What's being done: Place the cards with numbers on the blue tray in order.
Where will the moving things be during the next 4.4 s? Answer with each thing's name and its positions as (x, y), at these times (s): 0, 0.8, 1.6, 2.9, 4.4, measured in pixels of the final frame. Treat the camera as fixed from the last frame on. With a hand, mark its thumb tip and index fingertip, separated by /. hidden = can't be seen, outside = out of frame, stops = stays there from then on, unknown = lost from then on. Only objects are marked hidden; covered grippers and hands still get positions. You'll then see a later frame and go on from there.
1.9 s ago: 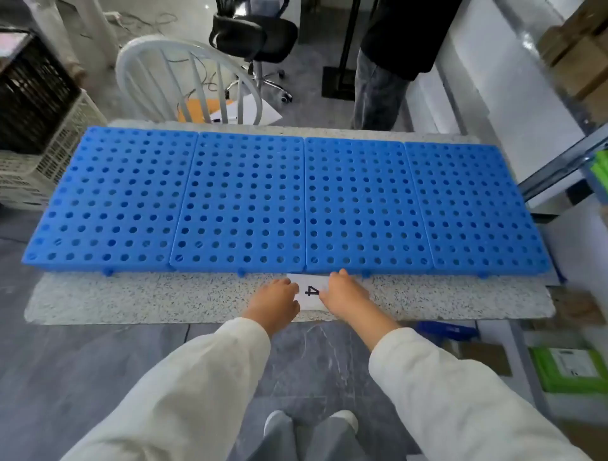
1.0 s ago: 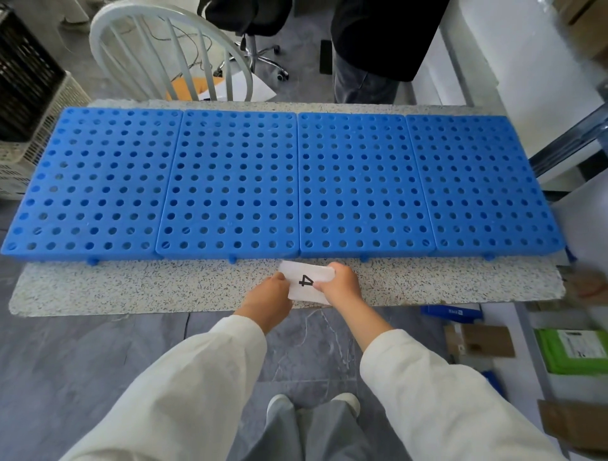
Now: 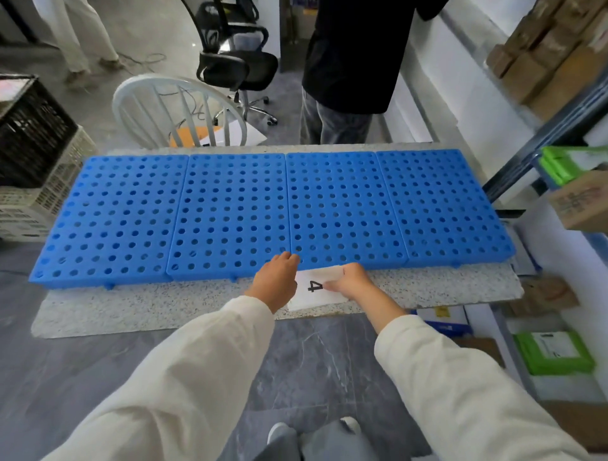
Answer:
number 4 card: (316, 286) (313, 294) (312, 299) (345, 244) (353, 230)
left hand: (284, 273)/(295, 258) (291, 304)/(296, 296) (289, 306)/(295, 298) (309, 215)/(316, 233) (322, 215)/(325, 222)
right hand: (323, 283)/(334, 275) (316, 293)/(338, 284) (317, 299)/(327, 277) (356, 232)/(354, 228) (358, 217)/(359, 218)

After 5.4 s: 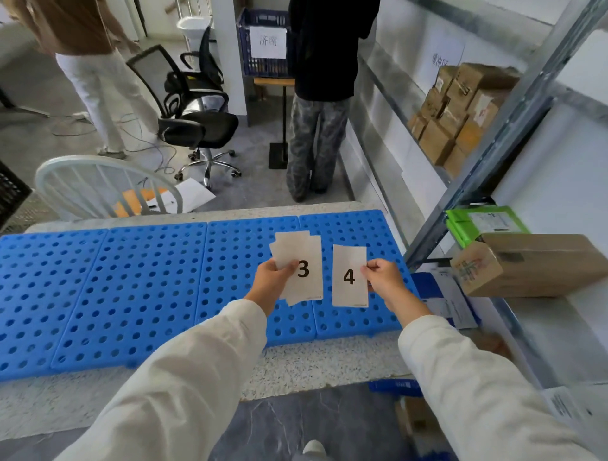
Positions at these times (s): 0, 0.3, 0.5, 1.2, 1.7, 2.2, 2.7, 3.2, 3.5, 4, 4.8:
number 4 card: (350, 276) (358, 300) (359, 301) (355, 299) stops
number 3 card: (303, 268) (313, 277) (310, 280) (285, 268) (229, 255) (236, 278) (249, 322) stops
number 2 card: hidden hidden hidden hidden hidden hidden hidden hidden hidden (69, 284) (128, 336)
number 1 card: hidden hidden hidden hidden (196, 262) (164, 272) (168, 290) (170, 289) (136, 275) (109, 254) (137, 270)
left hand: (297, 261)/(295, 260) (311, 270)/(308, 270) (307, 272)/(303, 273) (279, 261)/(278, 262) (199, 253)/(207, 258) (159, 266)/(168, 270) (164, 282)/(170, 287) (166, 281)/(173, 285) (133, 268)/(140, 269) (60, 279)/(77, 282) (126, 327)/(125, 332)
right hand: (363, 266)/(361, 268) (370, 291)/(373, 297) (368, 292)/(370, 293) (303, 250)/(309, 260) (229, 249)/(239, 256) (244, 273)/(251, 287) (260, 317)/(263, 319) (237, 283)/(244, 294) (129, 264)/(148, 265) (113, 248)/(116, 250) (143, 263)/(143, 263)

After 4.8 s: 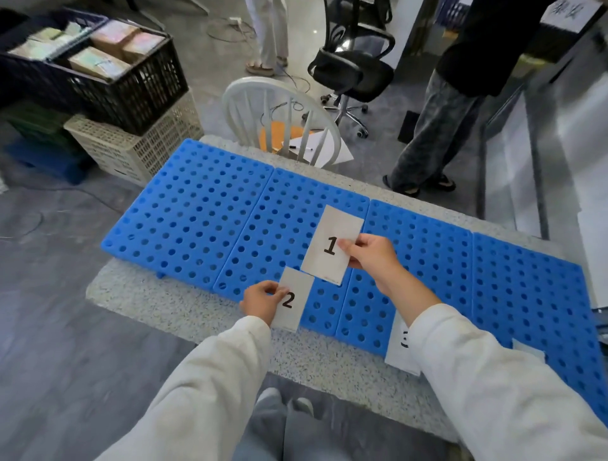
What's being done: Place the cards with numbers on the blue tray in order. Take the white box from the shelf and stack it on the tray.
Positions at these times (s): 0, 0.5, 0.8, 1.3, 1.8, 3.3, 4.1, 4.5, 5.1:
number 1 card: (332, 245) (328, 257) (288, 244) (187, 192) (168, 232) hidden hidden hidden hidden
left hand: (288, 288)/(285, 292) (282, 272)/(276, 266) (275, 244)/(280, 252) (175, 197)/(176, 202) (153, 235)/(151, 237) outside unknown
right hand: (340, 241)/(340, 240) (336, 252)/(335, 252) (294, 240)/(294, 241) (210, 177)/(214, 191) (208, 194)/(201, 206) outside unknown

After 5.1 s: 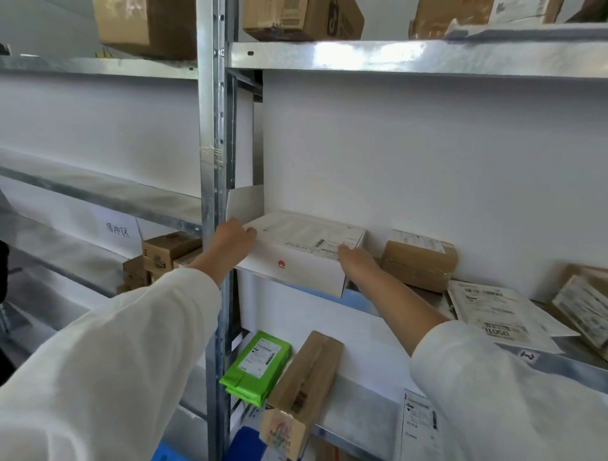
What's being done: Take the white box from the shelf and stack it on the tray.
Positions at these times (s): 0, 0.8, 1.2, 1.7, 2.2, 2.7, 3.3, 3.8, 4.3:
white box with shipping label: (299, 250) (286, 299) outside hidden hidden hidden hidden hidden hidden
left hand: (248, 229)/(238, 230) (207, 297)/(200, 305) outside unknown
right hand: (342, 246)/(343, 255) (337, 286)/(331, 281) outside/(214, 419) unknown

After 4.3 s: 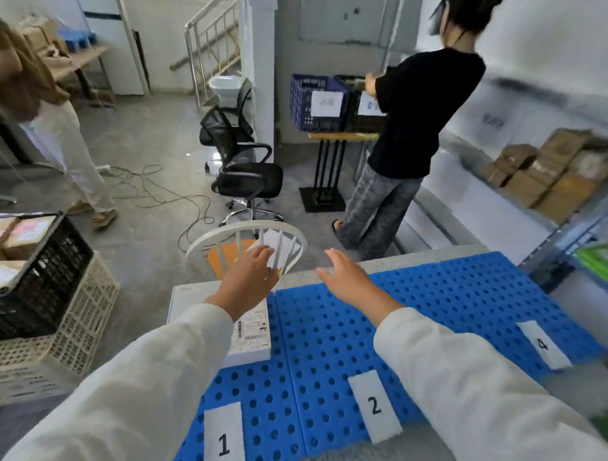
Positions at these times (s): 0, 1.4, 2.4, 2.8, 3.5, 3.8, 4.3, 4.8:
left hand: (278, 266)/(275, 246) outside outside outside outside outside outside outside
right hand: (317, 266)/(326, 247) outside outside outside outside outside outside outside

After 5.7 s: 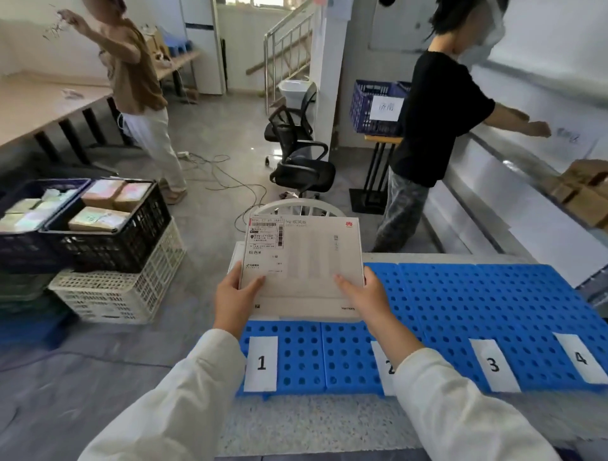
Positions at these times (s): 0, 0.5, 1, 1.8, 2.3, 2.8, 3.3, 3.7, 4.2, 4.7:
white box with shipping label: (303, 267) (275, 252) (269, 259) (269, 268) (266, 254) (266, 254) hidden hidden hidden hidden
left hand: (263, 277)/(253, 258) (237, 251)/(232, 236) (240, 248)/(238, 237) (238, 257)/(237, 247) (333, 245)/(332, 235) (573, 355)/(572, 318) outside outside outside outside
right hand: (335, 273)/(345, 269) (303, 247)/(310, 244) (302, 250)/(301, 249) (303, 255)/(307, 255) (368, 249)/(376, 240) (592, 380)/outside outside outside outside outside

